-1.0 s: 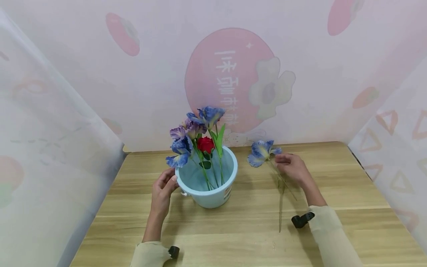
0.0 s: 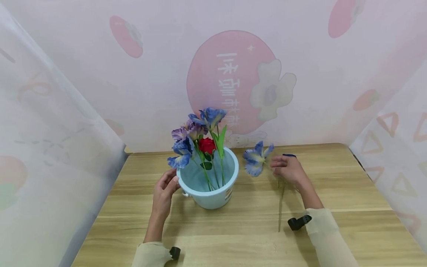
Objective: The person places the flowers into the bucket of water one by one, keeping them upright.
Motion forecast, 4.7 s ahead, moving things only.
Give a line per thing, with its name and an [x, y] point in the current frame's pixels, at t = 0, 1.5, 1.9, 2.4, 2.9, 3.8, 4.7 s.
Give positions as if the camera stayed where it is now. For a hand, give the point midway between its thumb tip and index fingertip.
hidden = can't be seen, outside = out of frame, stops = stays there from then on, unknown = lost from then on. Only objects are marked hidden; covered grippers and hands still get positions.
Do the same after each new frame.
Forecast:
light blue iris flower: [262, 161] [260, 148] [260, 136] [253, 130] [239, 115] [208, 113] [202, 109]
right hand: [263, 164] [256, 163] [254, 153] [247, 146] [231, 135] [204, 129] [200, 123]

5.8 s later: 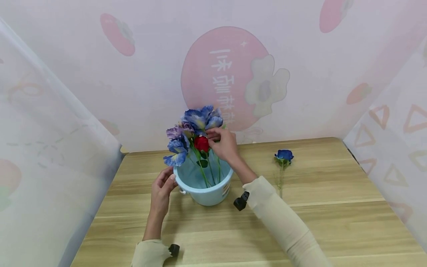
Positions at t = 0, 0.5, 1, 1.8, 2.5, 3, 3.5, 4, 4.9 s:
right hand: [199, 136] [204, 136] [215, 136] [249, 144] [271, 155] [277, 160] [278, 166] [275, 170] [274, 172]

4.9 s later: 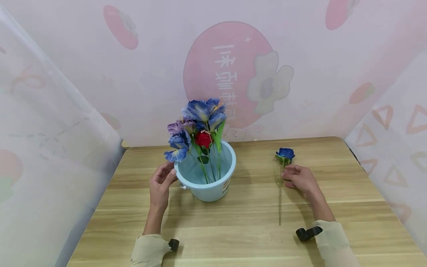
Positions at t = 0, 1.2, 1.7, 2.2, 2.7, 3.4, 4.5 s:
dark blue rose: [284, 162] [283, 157] [282, 150] [277, 135] [274, 120] [261, 86] [200, 117]
right hand: [274, 170] [272, 167] [272, 161] [267, 149] [261, 135] [246, 108] [197, 134]

